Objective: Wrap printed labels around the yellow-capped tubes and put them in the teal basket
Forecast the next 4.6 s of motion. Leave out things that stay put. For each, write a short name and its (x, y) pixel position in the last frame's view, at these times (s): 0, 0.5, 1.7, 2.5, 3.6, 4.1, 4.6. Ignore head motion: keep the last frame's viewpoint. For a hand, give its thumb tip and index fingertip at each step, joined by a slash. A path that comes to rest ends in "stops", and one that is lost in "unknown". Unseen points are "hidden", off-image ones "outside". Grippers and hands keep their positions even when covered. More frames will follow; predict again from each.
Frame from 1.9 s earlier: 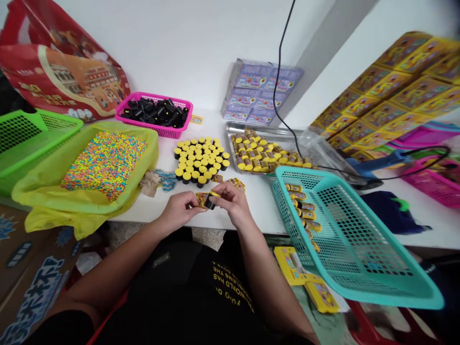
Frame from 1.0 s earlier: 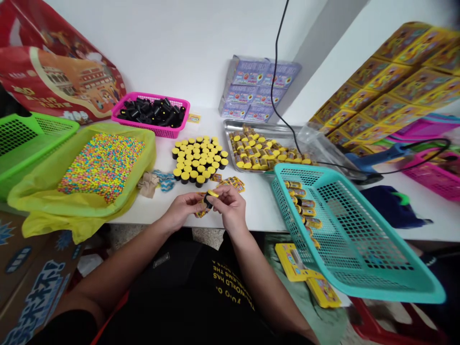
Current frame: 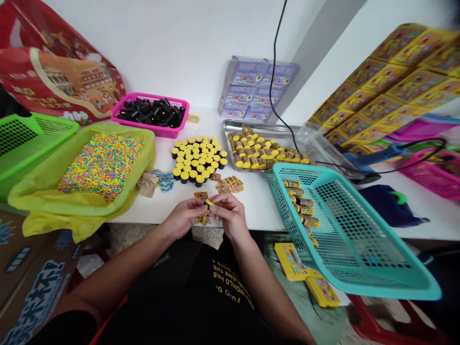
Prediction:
yellow-capped black tube: (208, 207) (208, 211) (209, 203) (208, 205) (209, 204) (208, 208) (223, 215)
printed yellow label: (205, 217) (204, 218) (208, 200) (208, 202) (208, 201) (207, 207) (223, 215)
left hand: (209, 207)/(206, 207) (209, 205)/(209, 203) (208, 196)/(209, 197) (208, 198)/(209, 204) (209, 199)/(211, 202) (211, 201)/(211, 206) (225, 209)/(223, 212)

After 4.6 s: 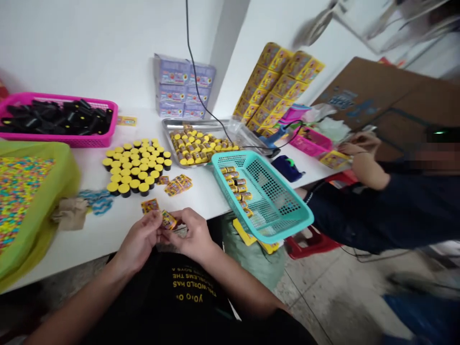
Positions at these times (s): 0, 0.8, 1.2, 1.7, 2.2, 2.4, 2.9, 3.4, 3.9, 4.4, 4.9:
yellow-capped black tube: (169, 220) (250, 203) stops
printed yellow label: (169, 220) (250, 203) stops
yellow-capped black tube: hidden hidden hidden (152, 189) (154, 205) (152, 221) (157, 220) (159, 210) (155, 211) (152, 215) (150, 218)
printed yellow label: hidden (147, 208) (147, 208) (140, 208) (135, 208) (138, 212) (143, 212) (146, 218) (147, 221) (147, 227) (145, 229)
left hand: (165, 215)/(168, 218) (125, 202)/(119, 208) (91, 207)/(95, 209) (138, 208)/(139, 210) (139, 207)/(133, 211) (148, 210)/(141, 208) (147, 211)/(148, 215) (153, 220)/(144, 224) (154, 223)/(153, 218) (155, 221)/(153, 215) (155, 222)/(148, 221)
right hand: (166, 231)/(168, 219) (245, 196)/(251, 194) (183, 235)/(182, 235) (143, 193)/(149, 190) (150, 199)/(156, 189) (148, 217)/(148, 211) (153, 214)/(154, 213) (162, 206)/(160, 199) (154, 209)/(158, 201) (152, 212)/(156, 209) (151, 212)/(155, 209)

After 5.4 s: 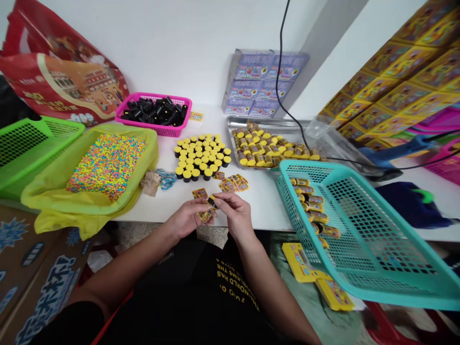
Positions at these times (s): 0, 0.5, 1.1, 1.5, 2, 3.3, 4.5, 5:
yellow-capped black tube: (211, 205) (210, 207) (208, 201) (208, 202) (207, 203) (211, 202) (209, 206) (223, 210)
printed yellow label: (206, 216) (202, 211) (208, 198) (207, 199) (207, 200) (211, 200) (209, 204) (224, 210)
left hand: (209, 206)/(210, 204) (206, 199)/(209, 200) (205, 194)/(206, 194) (206, 194)/(207, 197) (206, 194)/(208, 196) (208, 198)/(216, 203) (213, 199)/(212, 205) (222, 210)/(220, 202)
right hand: (214, 202)/(215, 196) (209, 210)/(214, 203) (211, 209)/(209, 200) (211, 209)/(208, 200) (212, 209)/(211, 197) (215, 209)/(211, 204) (213, 210)/(208, 206) (214, 218)/(217, 202)

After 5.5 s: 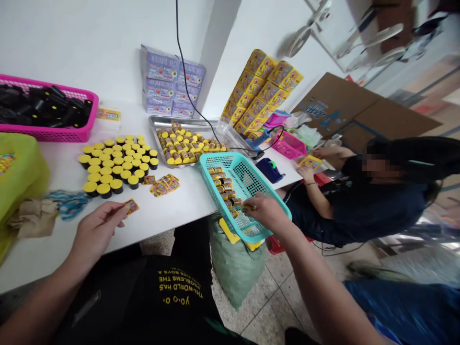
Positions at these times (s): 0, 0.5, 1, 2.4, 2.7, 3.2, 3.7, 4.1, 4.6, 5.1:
yellow-capped black tube: (248, 208) (215, 226) stops
printed yellow label: (248, 208) (216, 226) stops
yellow-capped black tube: hidden hidden hidden (133, 184) (122, 198) (117, 217) (111, 215) (107, 221) (113, 225) (119, 221)
printed yellow label: hidden (125, 210) (125, 210) (102, 215) (108, 219) (108, 223) (105, 228) (104, 236) (107, 238) (112, 225)
left hand: (129, 209)/(128, 208) (72, 203)/(66, 205) (113, 211)/(106, 212) (106, 218)/(98, 229) (110, 223)/(98, 232) (117, 227)/(115, 220) (111, 223)/(114, 219) (104, 220)/(117, 221) (107, 220)/(120, 222) (111, 210)/(118, 213)

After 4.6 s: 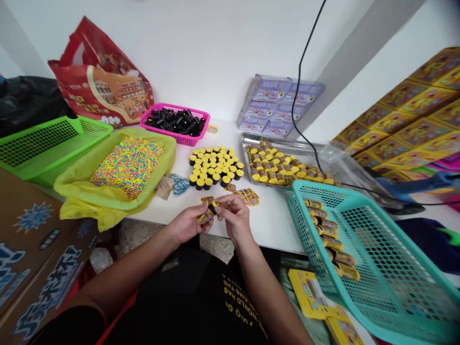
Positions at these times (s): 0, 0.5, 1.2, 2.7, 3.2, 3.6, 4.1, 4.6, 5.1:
printed yellow label: (205, 218) (209, 209) (213, 204) (218, 203) (215, 206) (215, 203) (214, 207) stops
left hand: (210, 204)/(213, 210) (211, 198)/(213, 203) (211, 198)/(213, 201) (219, 201)/(228, 200) (215, 203)/(215, 205) (213, 198)/(216, 202) (216, 203)/(215, 209) (212, 201)/(213, 204) (216, 204)/(217, 206)
right hand: (214, 208)/(219, 204) (211, 215)/(217, 214) (214, 214)/(214, 203) (214, 212)/(215, 203) (218, 215)/(215, 208) (218, 214)/(216, 205) (219, 215)/(215, 209) (219, 214)/(215, 206) (222, 215)/(218, 210)

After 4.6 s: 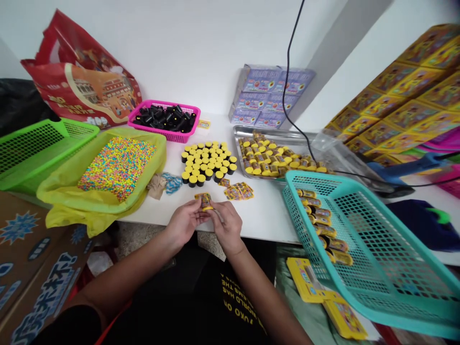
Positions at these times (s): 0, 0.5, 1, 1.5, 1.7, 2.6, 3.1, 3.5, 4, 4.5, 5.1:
yellow-capped black tube: (206, 203) (208, 206) (208, 205) (208, 205) (211, 207) (243, 227) (375, 281) (346, 281) stops
printed yellow label: (206, 201) (207, 204) (208, 203) (208, 203) (211, 205) (242, 226) (375, 281) (346, 281) stops
printed yellow label: hidden hidden hidden hidden hidden (203, 197) (203, 197) (203, 197) (204, 198) (205, 202) (191, 197)
left hand: (203, 198)/(205, 201) (208, 201)/(209, 203) (207, 200)/(208, 204) (208, 198)/(210, 204) (210, 199)/(211, 205) (245, 221)/(238, 222) (217, 196)/(211, 203) (178, 184)/(174, 184) (203, 205)/(203, 201) (202, 205)/(207, 209) (193, 200)/(187, 209)
right hand: (211, 211)/(207, 203) (214, 212)/(210, 207) (213, 211)/(209, 204) (214, 211)/(209, 204) (216, 210)/(211, 206) (238, 235)/(238, 222) (366, 280)/(365, 273) unknown

